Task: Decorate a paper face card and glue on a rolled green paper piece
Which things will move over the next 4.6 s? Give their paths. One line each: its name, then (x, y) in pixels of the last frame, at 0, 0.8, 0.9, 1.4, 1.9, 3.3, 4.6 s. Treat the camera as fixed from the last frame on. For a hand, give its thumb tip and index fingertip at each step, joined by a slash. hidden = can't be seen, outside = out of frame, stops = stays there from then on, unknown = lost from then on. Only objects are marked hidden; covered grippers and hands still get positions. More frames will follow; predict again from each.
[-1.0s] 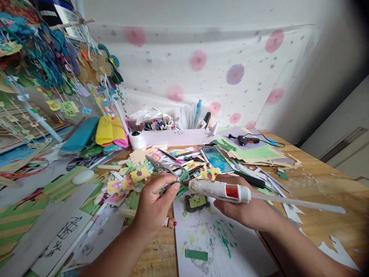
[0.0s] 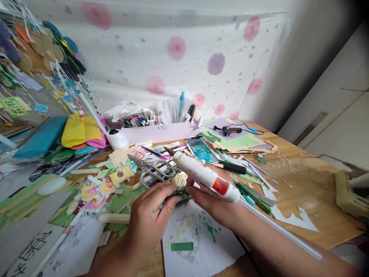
white hot glue gun: (206, 177) (207, 183) (206, 184) (205, 190) (216, 188) (223, 173) (201, 169)
green paper craft piece: (180, 195) (178, 195) (178, 195) (178, 195) (178, 195) (162, 186) (171, 188)
left hand: (176, 192)/(179, 190) (172, 194)/(174, 188) (173, 195)/(175, 188) (171, 195)/(173, 192) (166, 193)/(171, 190) (153, 185)/(161, 181) (174, 188)/(176, 183)
right hand: (188, 188)/(193, 187) (187, 197)/(191, 192) (187, 197)/(190, 193) (188, 203)/(191, 198) (197, 201)/(198, 194) (207, 187)/(215, 189) (181, 190)/(185, 185)

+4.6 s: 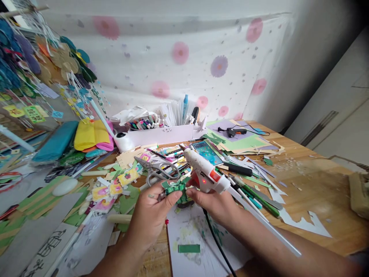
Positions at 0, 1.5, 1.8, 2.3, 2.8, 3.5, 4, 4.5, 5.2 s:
white hot glue gun: (206, 171) (211, 183) (207, 186) (207, 194) (211, 190) (217, 183) (214, 191) (212, 195) (202, 174)
green paper craft piece: (177, 189) (159, 183) (159, 184) (157, 184) (155, 180) (156, 186) (157, 190) (155, 184) (168, 186)
left hand: (180, 190)/(182, 184) (151, 182)/(164, 174) (147, 185)/(165, 176) (158, 183)/(164, 179) (161, 181)/(159, 177) (163, 185)/(163, 180) (163, 189)/(165, 183) (160, 185)/(163, 181) (171, 184)/(167, 180)
right hand: (187, 191)/(191, 186) (200, 200)/(210, 204) (198, 200)/(212, 202) (203, 200)/(210, 204) (205, 201)/(216, 202) (207, 203)/(210, 203) (206, 203)/(212, 205) (207, 205)/(211, 207) (178, 194)/(187, 188)

